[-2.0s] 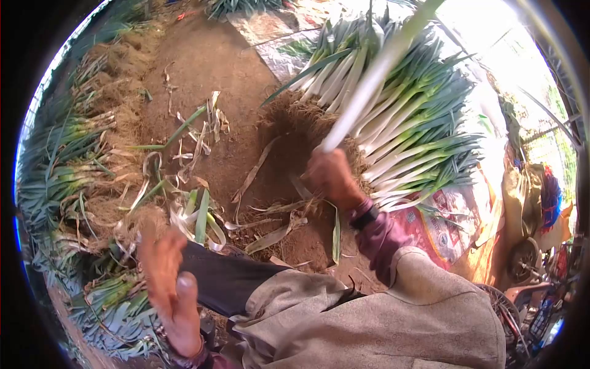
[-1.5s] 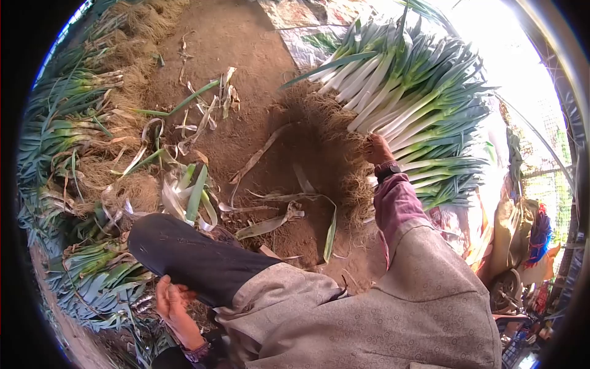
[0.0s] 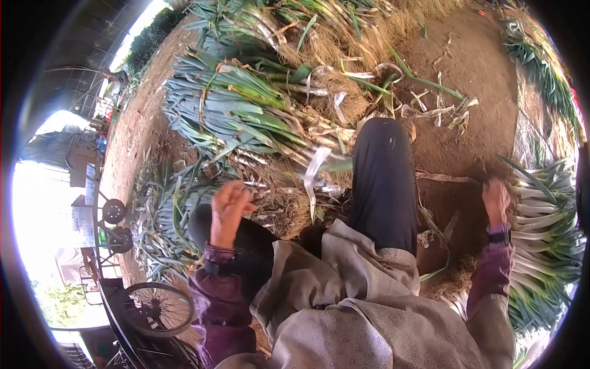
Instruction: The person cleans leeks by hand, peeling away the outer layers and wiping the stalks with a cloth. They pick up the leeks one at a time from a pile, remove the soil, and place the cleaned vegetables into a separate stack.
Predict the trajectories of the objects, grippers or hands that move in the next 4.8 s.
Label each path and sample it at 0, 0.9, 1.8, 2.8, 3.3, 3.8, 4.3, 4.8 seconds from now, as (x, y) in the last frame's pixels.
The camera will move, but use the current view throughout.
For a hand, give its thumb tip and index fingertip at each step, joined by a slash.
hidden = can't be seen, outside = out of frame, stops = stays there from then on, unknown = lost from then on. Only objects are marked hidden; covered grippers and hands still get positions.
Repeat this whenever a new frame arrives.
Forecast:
long leek with green leaves: hidden hidden hidden hidden (235, 200) (233, 198) (243, 202) (270, 194)
left hand: (247, 192)/(245, 184) (203, 214)/(207, 211) (191, 209)/(198, 207) (166, 232)/(177, 218) (165, 236)/(176, 219) (169, 234)/(179, 219) (186, 252)/(188, 249) (226, 208)/(215, 200)
right hand: (487, 184)/(491, 185) (294, 164)/(300, 155) (261, 167)/(271, 155) (277, 199)/(283, 188) (271, 200)/(281, 197) (277, 195)/(281, 186) (290, 200)/(296, 192) (325, 191)/(327, 183)

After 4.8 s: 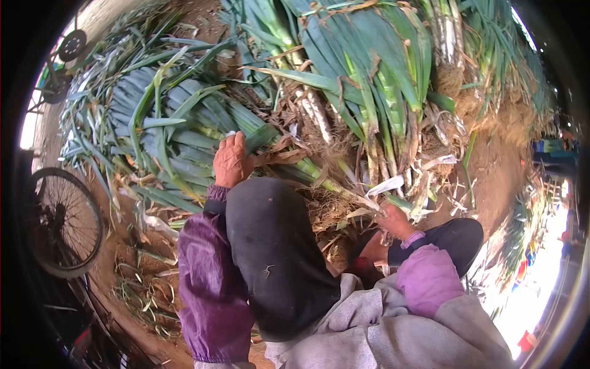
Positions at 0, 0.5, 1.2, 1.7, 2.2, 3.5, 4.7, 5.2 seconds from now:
long leek with green leaves: (302, 166) (391, 181) (541, 257) (567, 269) (517, 267) (479, 310) (318, 255) (396, 294)
green outer leek leaf: hidden hidden hidden hidden hidden (408, 366) (450, 275) hidden
left hand: (252, 158)/(241, 134) (206, 133)/(205, 137) (511, 251)/(539, 222) (541, 303)/(558, 281) (460, 330)/(462, 313) (412, 363)/(418, 304) (317, 283)/(306, 275) (379, 327)/(375, 311)
right hand: (377, 221)/(380, 211) (487, 216)/(489, 208) unknown

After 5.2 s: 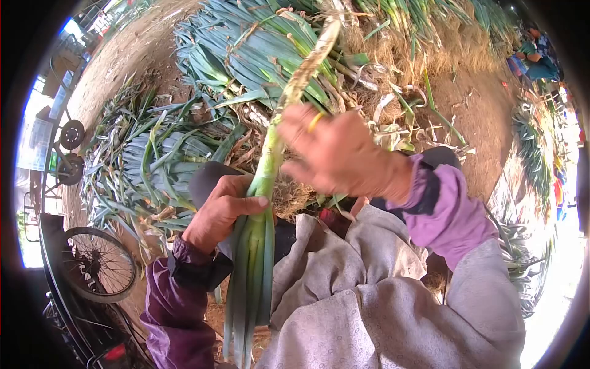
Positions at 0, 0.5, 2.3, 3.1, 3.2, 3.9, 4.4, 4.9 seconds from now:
long leek with green leaves: (267, 171) (279, 193) (308, 223) (290, 196) (291, 200) (313, 191) (305, 204) (273, 199)
left hand: (265, 203)/(270, 198) (283, 216)/(285, 212) (275, 279)/(279, 271) (288, 229)/(271, 222) (291, 233)/(273, 225) (289, 226)/(277, 216) (272, 247)/(263, 236) (255, 230)/(246, 217)
right hand: (293, 158)/(298, 126) (298, 177)/(297, 168) (518, 60)/(513, 59) (301, 191)/(305, 180) (302, 195)/(307, 183) (309, 145)/(312, 143) (471, 48)/(466, 46) (378, 104)/(356, 66)

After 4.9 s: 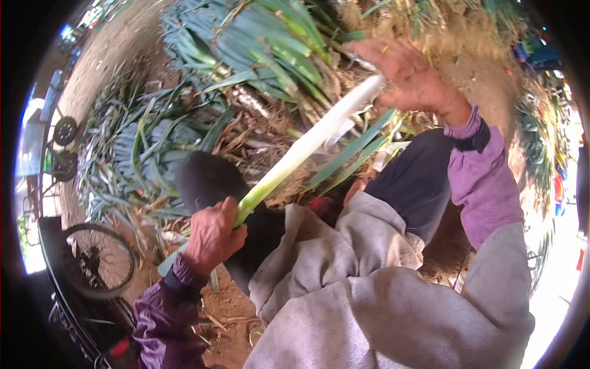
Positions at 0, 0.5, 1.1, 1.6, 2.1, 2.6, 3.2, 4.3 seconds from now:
long leek with green leaves: (258, 194) (243, 190) (243, 191) (249, 183) (254, 163) (186, 142) (178, 157) (245, 169)
white leek peel: hidden hidden (270, 196) (353, 186) (363, 140) (265, 91) (312, 104) hidden
left hand: (241, 227)/(230, 213) (235, 207)/(223, 188) (258, 211)/(253, 212) (301, 246)/(291, 231) (234, 172)/(223, 152) (165, 165)/(153, 152) (148, 175)/(138, 164) (257, 201)/(251, 183)
right hand: (375, 87)/(349, 45) (371, 143)/(380, 135) (377, 153)/(382, 143) (368, 162)/(368, 132) (376, 139)/(402, 104) (389, 134)/(394, 132) (353, 132)/(351, 138) (391, 110)/(392, 97)

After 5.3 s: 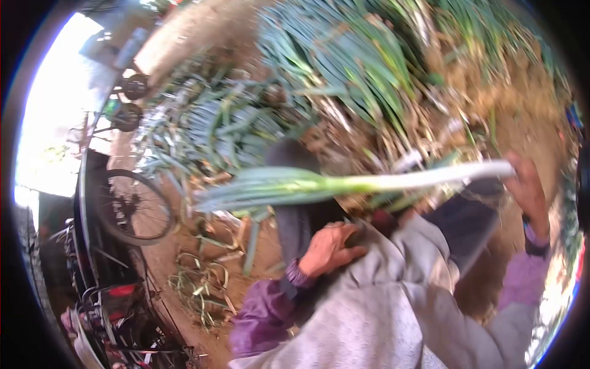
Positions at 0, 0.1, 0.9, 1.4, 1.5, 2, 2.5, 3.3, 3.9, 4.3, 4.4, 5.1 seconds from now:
long leek with green leaves: (346, 184) (351, 186) (368, 172) (389, 170) (385, 171) (353, 191) (344, 192) (335, 200) (342, 204) (334, 234) (336, 236) (346, 227)
grey wiping cloth: hidden hidden (285, 264) (310, 250) (308, 248) (247, 243) (264, 171) (234, 174) (241, 158) (200, 212) (211, 221) (208, 261)
left hand: (360, 245)/(358, 229) (351, 257)/(354, 246) (241, 245)/(241, 243) (304, 264)/(299, 260) (299, 263)/(295, 259) (236, 263)/(229, 251) (292, 192)/(292, 176) (253, 180)/(255, 178) (236, 175)/(238, 169) (188, 228)/(185, 219) (199, 237)/(197, 227) (204, 260)/(204, 257)
right hand: (508, 179)/(508, 158) (505, 181)/(505, 160) (517, 166)/(514, 152) (525, 171)/(523, 157) (526, 167)/(524, 152) (511, 192)/(512, 182) (506, 208)/(503, 203) (503, 208)/(503, 202) (483, 232)/(481, 228) (484, 222)/(485, 212) (478, 217)/(479, 209) (488, 203)/(485, 197)

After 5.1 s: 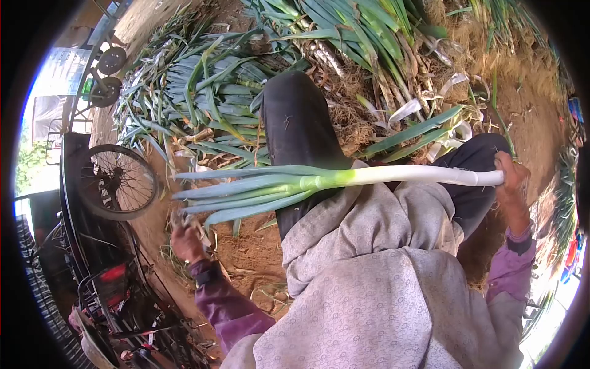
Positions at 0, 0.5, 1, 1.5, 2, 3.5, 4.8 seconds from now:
long leek with green leaves: (341, 178) (358, 168) (412, 150) (388, 159) (390, 162) (295, 187) (552, 242)
left hand: (188, 225)/(187, 222) (326, 270)/(332, 259) (326, 164)/(345, 149) (293, 165)/(303, 145) (285, 185)/(291, 158) (306, 207)/(324, 174) unknown
right hand: (499, 163)/(498, 156) (491, 149)/(493, 145) (506, 134)/(514, 137) (485, 179)/(490, 155) (483, 170)/(494, 171) (485, 166)/(491, 124) (496, 258)/(494, 254)

